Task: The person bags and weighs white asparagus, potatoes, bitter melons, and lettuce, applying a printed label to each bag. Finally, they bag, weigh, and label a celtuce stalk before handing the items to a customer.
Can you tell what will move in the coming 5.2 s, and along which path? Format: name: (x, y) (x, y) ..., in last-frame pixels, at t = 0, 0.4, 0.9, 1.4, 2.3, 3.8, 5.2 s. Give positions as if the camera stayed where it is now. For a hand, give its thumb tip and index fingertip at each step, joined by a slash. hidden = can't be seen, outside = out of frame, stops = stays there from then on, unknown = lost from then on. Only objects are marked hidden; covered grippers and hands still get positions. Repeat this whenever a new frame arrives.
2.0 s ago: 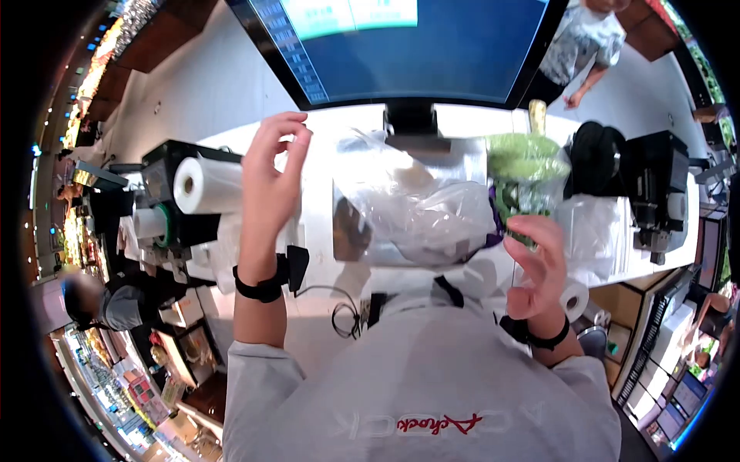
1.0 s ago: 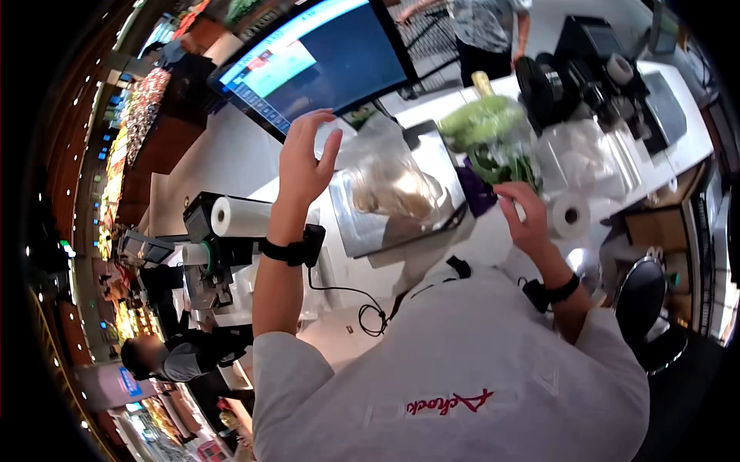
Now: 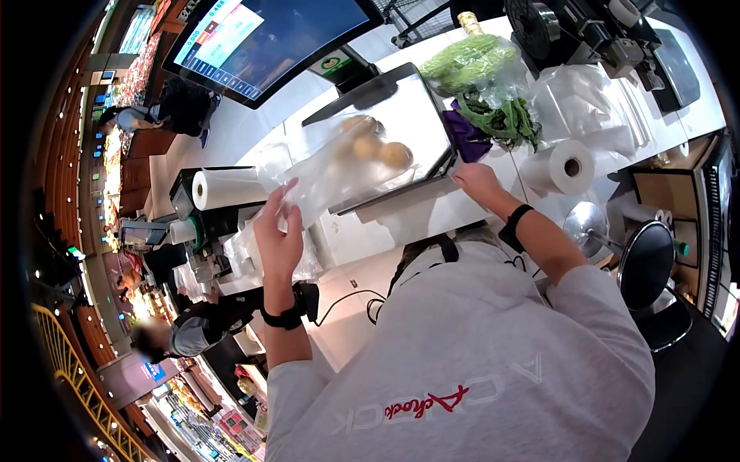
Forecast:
clear bag of potatoes: (361, 152) (352, 153) (353, 156) (355, 172) (292, 195) (263, 245) (286, 234)
clear bag of bitter melons: (468, 65) (468, 65) (468, 65) (468, 65) (468, 65) (468, 65) (434, 44)
white printed price label: hidden (424, 150) (366, 154) hidden hidden hidden (307, 259)
left hand: (295, 207)/(295, 185) (267, 194)/(276, 184) (261, 189)/(268, 178) (265, 217)/(240, 210) (236, 242)/(236, 227) (206, 260)/(210, 263) (198, 280)/(195, 278)
right hand: (456, 179)/(458, 177) (423, 147)/(430, 152) (397, 143)/(406, 110) (305, 168)/(298, 164) (256, 266)/(234, 230) (302, 221)/(299, 212) outside/(462, 9)

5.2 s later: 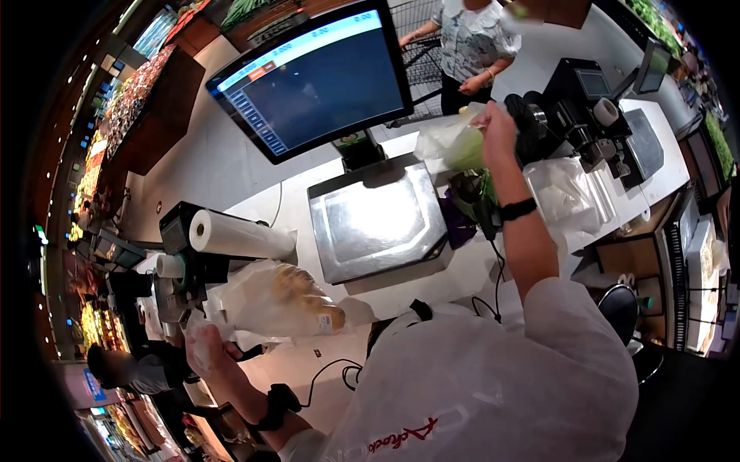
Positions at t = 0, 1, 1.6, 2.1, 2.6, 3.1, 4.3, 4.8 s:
clear bag of potatoes: (291, 296) (228, 321) (352, 291) (440, 180) (460, 142) (457, 130) hidden hidden
clear bag of bitter melons: (456, 143) (373, 220) (365, 219) stops
white printed price label: (325, 322) hidden (360, 310) (450, 197) (471, 148) (465, 142) hidden hidden
left hand: (207, 326)/(198, 322) (193, 306)/(194, 315) (316, 230)/(309, 235) (406, 171)/(398, 138) (291, 123)/(285, 114) (290, 129)/(284, 120) (310, 296)/(297, 288) (321, 286)/(311, 273)
right hand: (490, 101)/(484, 116) (309, 239)/(312, 252) (365, 283)/(354, 234) (461, 173)/(443, 175) (474, 138)/(463, 133) (472, 129)/(462, 123) (450, 251)/(452, 249) (433, 250)/(435, 251)

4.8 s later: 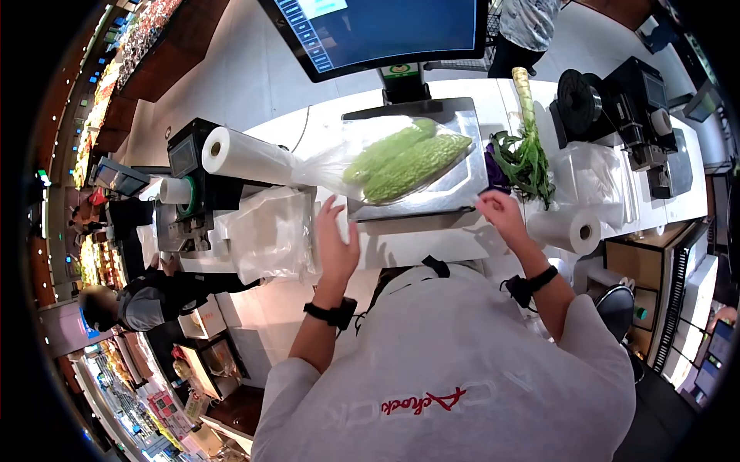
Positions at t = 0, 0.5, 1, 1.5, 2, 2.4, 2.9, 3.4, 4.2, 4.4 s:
clear bag of bitter melons: (405, 161) (405, 161) (405, 161) (360, 164) (358, 174) (366, 182) (350, 218) (342, 274) (293, 298) (300, 294)
white printed price label: (476, 200) (417, 166) (396, 175) (397, 172) (399, 172) hidden hidden hidden hidden hidden
left hand: (352, 223)/(343, 207) (413, 207)/(409, 171) (334, 205)/(337, 210) (315, 153)/(333, 166) (306, 168)/(317, 162) (319, 162)/(329, 164) (312, 163)/(324, 154) (346, 221)/(321, 198) (277, 252)/(283, 236) (267, 250)/(279, 240)
right hand: (477, 204)/(478, 205) (419, 164)/(429, 166) (349, 132)/(348, 104) (352, 127)/(361, 120) (370, 150)/(377, 139) (363, 132)/(374, 134) (321, 167)/(337, 162) (276, 234)/(285, 224) (298, 215)/(288, 205) (292, 217)/(287, 218)

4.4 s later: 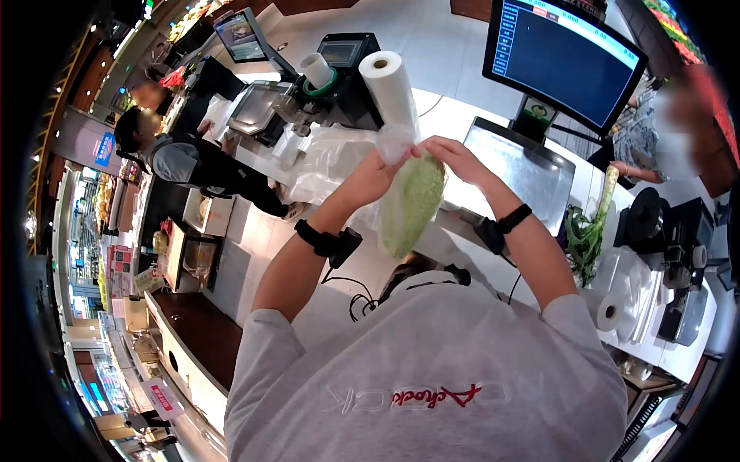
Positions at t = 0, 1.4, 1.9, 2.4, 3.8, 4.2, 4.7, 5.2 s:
clear bag of bitter melons: (412, 202) (345, 162) (324, 153) (327, 154) (498, 181) (576, 209) (596, 193) (601, 180)
left hand: (410, 150)/(418, 152) (316, 128)/(315, 133) (303, 114)/(297, 117) (304, 117)/(298, 120) (501, 136)/(489, 138) (642, 172)/(632, 170) (557, 179)/(559, 170) (499, 175)/(500, 173)
right hand: (427, 148)/(416, 149) (331, 150)/(340, 145) (316, 136)/(323, 135) (319, 141)/(326, 141) (513, 238)/(519, 204) (577, 242)/(572, 219) (613, 205)/(602, 194) (620, 186)/(605, 174)

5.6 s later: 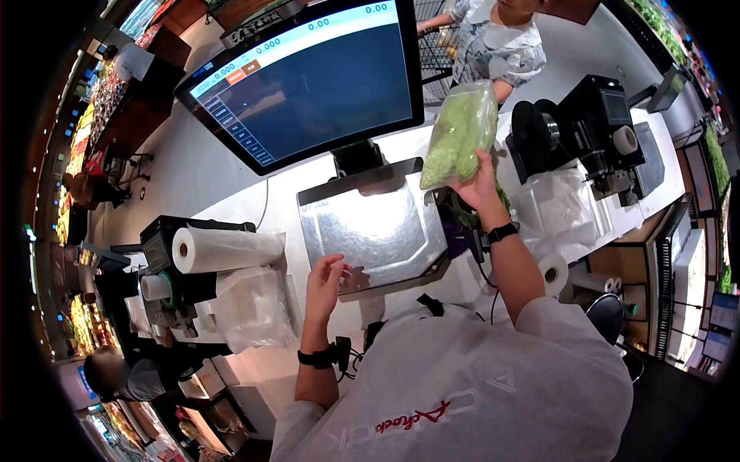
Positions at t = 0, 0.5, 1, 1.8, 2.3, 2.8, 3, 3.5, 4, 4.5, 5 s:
clear bag of bitter melons: (459, 136) (450, 107) hidden hidden hidden hidden hidden hidden hidden hidden hidden
leafy celtuce stalk: (468, 210) (468, 210) (484, 161) (519, 181) (383, 222) (387, 227) (394, 223) stops
left hand: (340, 264)/(342, 257) (347, 255)/(350, 251) (341, 258)/(344, 255) (334, 290)/(338, 283) (272, 334)/(277, 327) (268, 329)/(272, 322) (269, 309)/(272, 304) (284, 202)/(277, 199) (292, 134)/(275, 135) (265, 276)/(257, 272) (260, 320)/(240, 315)
right hand: (479, 148)/(455, 140) (487, 131)/(467, 127) (476, 154)/(488, 153) (506, 174)/(525, 156) (366, 245)/(351, 228) (366, 250)/(354, 232) (385, 284)/(377, 268) (484, 320)/(483, 322) (512, 311)/(511, 311) (491, 313)/(491, 312) (399, 318)/(398, 316)

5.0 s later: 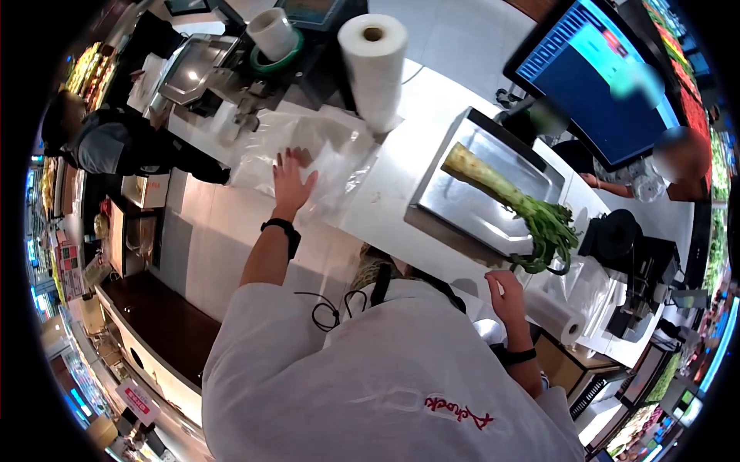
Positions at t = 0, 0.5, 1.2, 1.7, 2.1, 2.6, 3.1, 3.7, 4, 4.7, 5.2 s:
leafy celtuce stalk: (519, 202) (519, 202) (519, 202) (519, 202) (519, 202) (519, 202) (518, 202) (518, 204) (540, 205) (553, 225) (560, 226)
clear flat plastic bag: (310, 159) (298, 160) (377, 195) (481, 244) (493, 237) (492, 210) (520, 205) (510, 191) (525, 192) (538, 222) (539, 231)
left hand: (312, 173)/(294, 151) (302, 165)/(300, 149) (336, 178)/(355, 193) (437, 255)/(433, 244) (456, 173)/(452, 173) (453, 146)/(434, 163) (486, 189)/(501, 169) (485, 187)/(490, 172) (493, 190)/(499, 172) (502, 220)/(513, 201) (506, 250)/(509, 219)
right hand: (490, 279)/(489, 277) (442, 256)/(444, 255) (347, 252)/(325, 215) (530, 238)/(521, 230) (557, 235)/(548, 246) (554, 206)/(554, 223) (565, 214)/(574, 214) (526, 198)/(528, 191) (545, 205)/(547, 196) (553, 241)/(556, 226) (566, 244)/(565, 234)

